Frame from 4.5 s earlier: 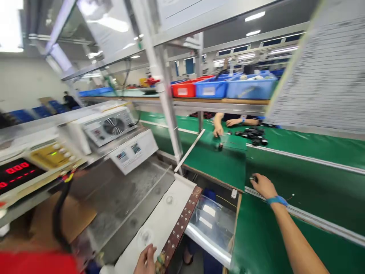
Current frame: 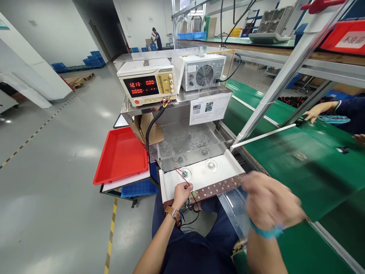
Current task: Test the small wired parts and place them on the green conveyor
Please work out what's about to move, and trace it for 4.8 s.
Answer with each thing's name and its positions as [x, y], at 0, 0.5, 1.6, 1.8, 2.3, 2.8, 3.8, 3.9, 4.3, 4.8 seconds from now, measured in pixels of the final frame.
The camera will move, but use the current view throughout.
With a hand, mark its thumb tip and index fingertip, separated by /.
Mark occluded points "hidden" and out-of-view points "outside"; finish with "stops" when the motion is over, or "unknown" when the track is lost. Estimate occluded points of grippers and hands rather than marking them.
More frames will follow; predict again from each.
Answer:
right hand: [228, 172]/[225, 173] [207, 176]/[207, 178] [207, 176]/[208, 179] [207, 176]/[207, 179] [207, 176]/[208, 179] [205, 174]/[204, 176] [184, 176]/[184, 171] stops

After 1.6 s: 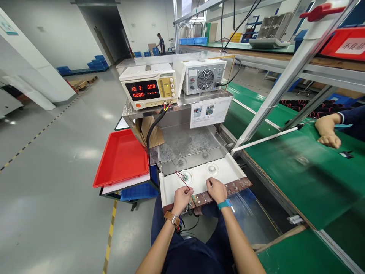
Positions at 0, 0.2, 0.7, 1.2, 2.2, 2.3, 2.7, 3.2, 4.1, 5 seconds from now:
right hand: [208, 180]/[208, 183] [208, 180]/[208, 183] [208, 180]/[208, 183] [206, 178]/[205, 180] [184, 180]/[184, 175] stops

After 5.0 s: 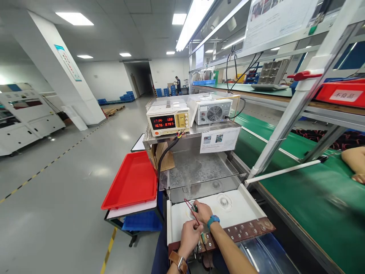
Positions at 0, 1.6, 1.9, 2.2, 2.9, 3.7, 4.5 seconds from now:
small round motor with red and black wires: [195, 208] outside hidden hidden hidden hidden hidden
small round motor with red and black wires: hidden outside [298, 250] [208, 207] [194, 208] stops
right hand: [193, 211]/[194, 206] outside [297, 252]/[298, 247] [201, 204]/[207, 207] [197, 209]/[196, 204] [195, 211]/[195, 207] [195, 211]/[195, 206]

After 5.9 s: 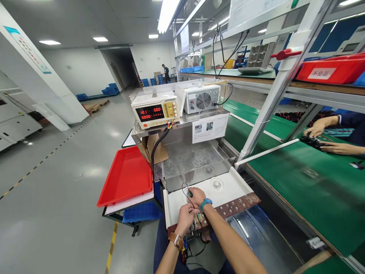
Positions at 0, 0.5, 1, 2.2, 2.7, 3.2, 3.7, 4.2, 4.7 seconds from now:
small round motor with red and black wires: [190, 194] [189, 192] [190, 194] [319, 179] [326, 174] stops
small round motor with red and black wires: hidden hidden hidden outside outside [356, 253] [213, 199] [190, 193] [189, 195]
right hand: [190, 197]/[189, 193] [187, 197]/[188, 192] [189, 197]/[188, 193] [318, 181]/[332, 180] outside [317, 241]/[328, 226] [205, 201]/[210, 195] [189, 190]/[193, 191] [194, 191]/[192, 190]

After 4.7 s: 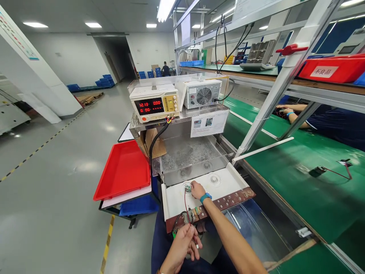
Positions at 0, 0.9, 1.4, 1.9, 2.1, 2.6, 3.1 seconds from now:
left hand: [195, 224]/[196, 234] [199, 202]/[197, 202] [197, 203]/[196, 201] [196, 204]/[195, 201] stops
right hand: [192, 185]/[190, 185] [188, 191]/[187, 185] stops

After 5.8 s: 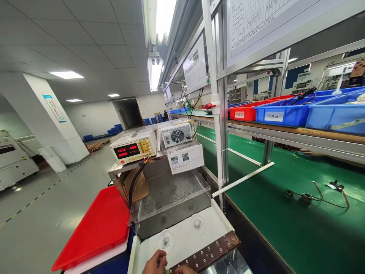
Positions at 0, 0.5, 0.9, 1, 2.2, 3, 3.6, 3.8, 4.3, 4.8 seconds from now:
small round motor with red and black wires: hidden hidden hidden hidden hidden hidden outside outside outside [149, 244]

